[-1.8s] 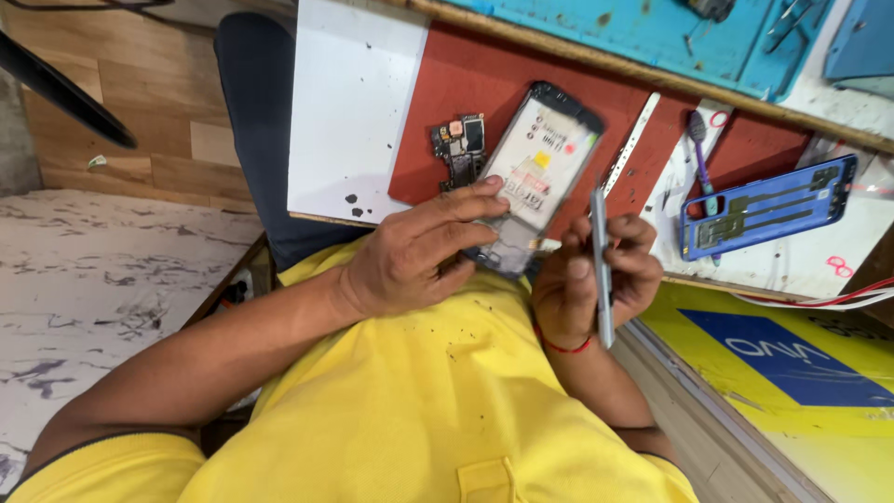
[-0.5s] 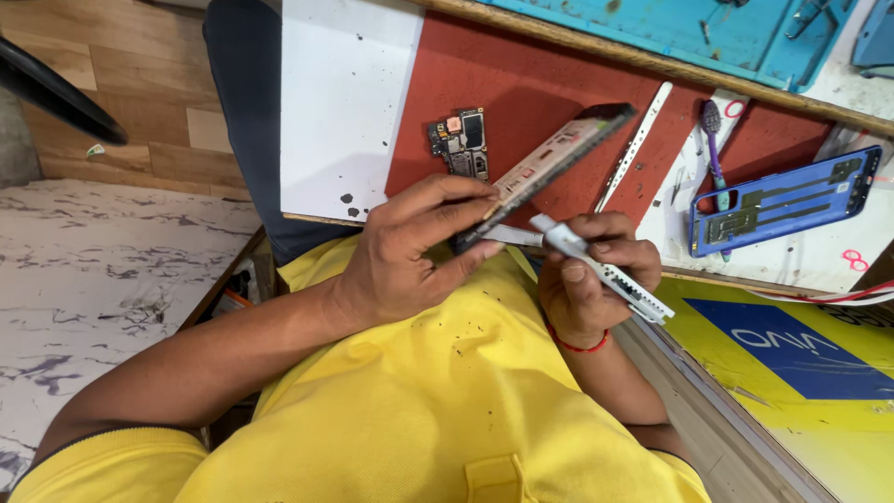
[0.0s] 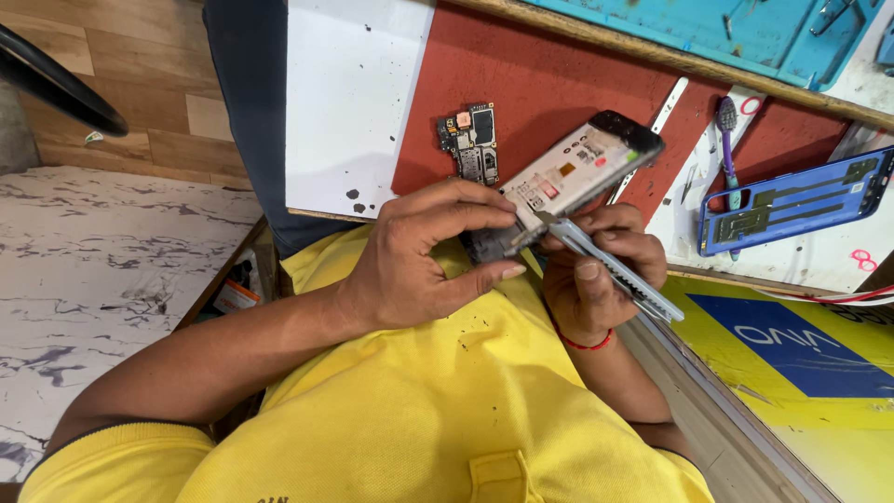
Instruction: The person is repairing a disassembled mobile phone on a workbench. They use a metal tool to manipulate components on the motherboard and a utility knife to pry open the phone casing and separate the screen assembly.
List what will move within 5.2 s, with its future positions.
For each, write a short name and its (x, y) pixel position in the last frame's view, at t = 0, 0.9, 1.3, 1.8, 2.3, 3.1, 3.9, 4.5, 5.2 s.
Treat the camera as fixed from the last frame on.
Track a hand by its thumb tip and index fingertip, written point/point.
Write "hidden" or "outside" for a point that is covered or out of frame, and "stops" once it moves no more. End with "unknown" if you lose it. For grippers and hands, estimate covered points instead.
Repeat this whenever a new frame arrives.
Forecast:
opened phone body with white battery: (562, 186) (563, 169) (566, 169) (567, 167) (574, 164) (581, 176) (583, 182) stops
grey utility knife: (612, 268) (604, 273) (603, 271) (598, 268) (629, 265) (600, 269) (600, 267) (602, 253) (596, 271)
left hand: (512, 272)/(510, 220) (509, 240)/(508, 216) (508, 242)/(510, 218) (511, 242)/(509, 212) (511, 234)/(512, 204) (505, 236)/(511, 214) (504, 234)/(513, 216) (501, 230)/(512, 215) (497, 230)/(508, 214)
right hand: (591, 264)/(608, 240) (574, 255)/(603, 245) (571, 246)/(593, 242) (567, 245)/(593, 240) (595, 248)/(614, 226) (562, 242)/(578, 231) (565, 243)/(580, 228) (573, 236)/(580, 222) (559, 248)/(575, 239)

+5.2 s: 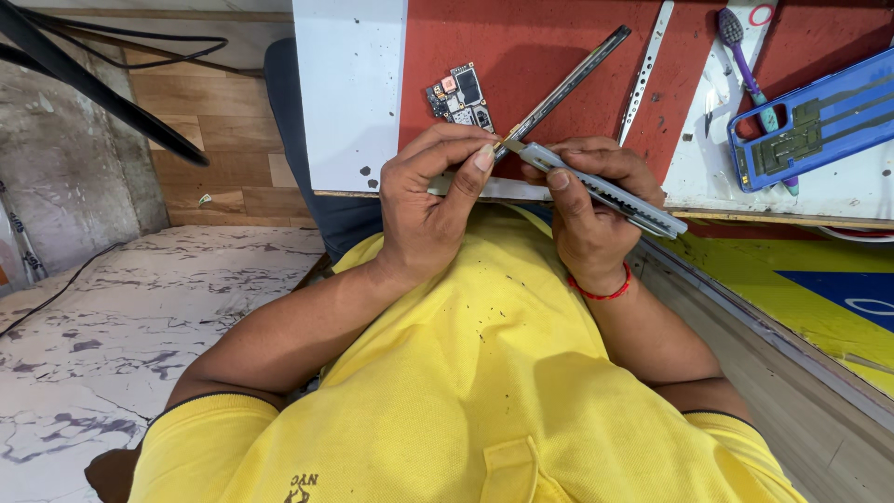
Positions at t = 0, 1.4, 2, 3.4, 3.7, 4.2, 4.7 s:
opened phone body with white battery: (555, 95) (557, 103) (555, 114) stops
grey utility knife: (601, 189) (602, 173) (601, 185) (605, 195) (672, 208) (590, 206) (592, 205)
left hand: (485, 154)/(497, 143) (495, 165)/(502, 149) (512, 190)/(504, 157) (513, 195)/(505, 163) (515, 198)/(507, 165) (510, 201)/(507, 163) (502, 179)/(510, 168)
right hand: (559, 173)/(573, 161) (563, 163)/(569, 150) (560, 177)/(567, 161) (563, 185)/(575, 168) (612, 181)/(596, 167) (526, 182)/(533, 159) (522, 185)/(537, 161)

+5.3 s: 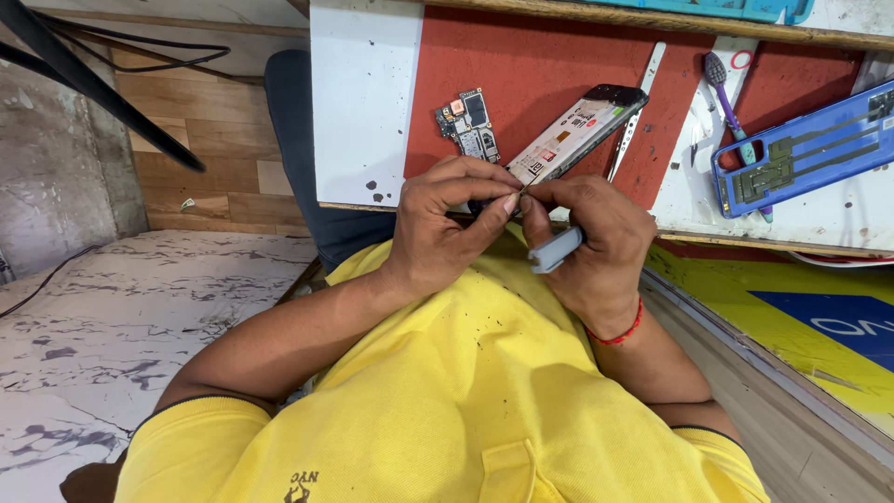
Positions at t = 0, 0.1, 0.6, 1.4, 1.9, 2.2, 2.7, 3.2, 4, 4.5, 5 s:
opened phone body with white battery: (566, 144) (567, 145) (566, 148) (573, 160) (570, 170) (574, 169) (605, 130) (599, 130) (609, 112) stops
grey utility knife: (557, 249) (543, 249) (533, 261) (620, 249) (624, 258) (624, 251) (723, 165) (700, 145) (725, 166) (597, 238) (557, 231)
blue phone back cover: (809, 149) (809, 149) (809, 149) (809, 149) (809, 149) (809, 149) (830, 148) (802, 182) stops
small orange flex cable: (522, 191) (523, 192) (520, 184) (523, 153) (516, 159) (529, 147) (529, 147) (529, 147) (538, 143) (544, 140) (532, 141)
left hand: (511, 204)/(517, 196) (511, 205)/(517, 196) (505, 198)/(514, 191) (505, 191)/(512, 184) (501, 202)/(493, 180) (522, 253)/(518, 229) (565, 212)/(551, 214) (539, 233)/(540, 224) (503, 118)/(497, 118) (511, 164)/(510, 168) (526, 171)/(521, 175)
right hand: (529, 198)/(538, 190) (529, 199)/(540, 194) (518, 215)/(532, 212) (578, 197)/(585, 192) (580, 205)/(587, 201) (584, 207)/(591, 201) (699, 155)/(705, 189) (661, 138)/(685, 158) (677, 143)/(710, 146) (557, 168)/(573, 160) (536, 169)/(550, 157)

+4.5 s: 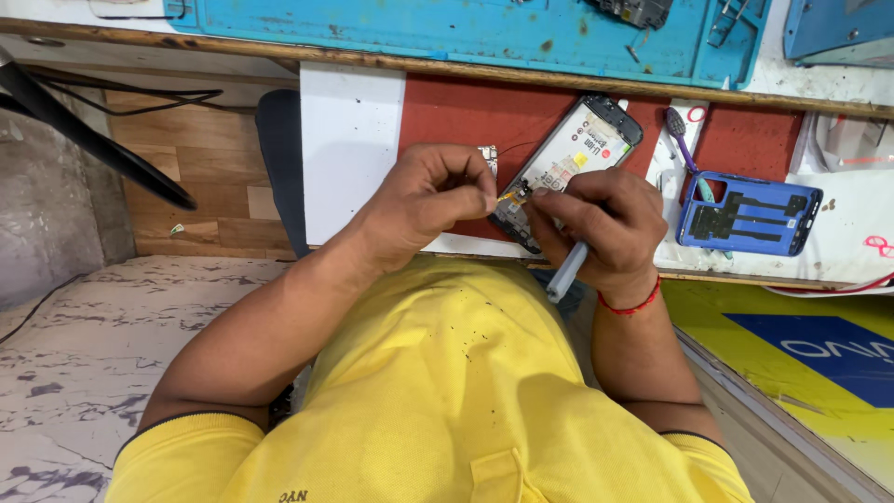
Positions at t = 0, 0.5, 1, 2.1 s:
grey utility knife: (568, 268) (532, 262) (586, 159) (573, 181)
left hand: (488, 200)/(487, 203) (502, 207)/(498, 210) (497, 192)/(502, 187) (494, 210)/(491, 217)
right hand: (530, 203)/(544, 197) (511, 204)/(523, 194) (527, 195)/(532, 189) (495, 229)/(518, 202)

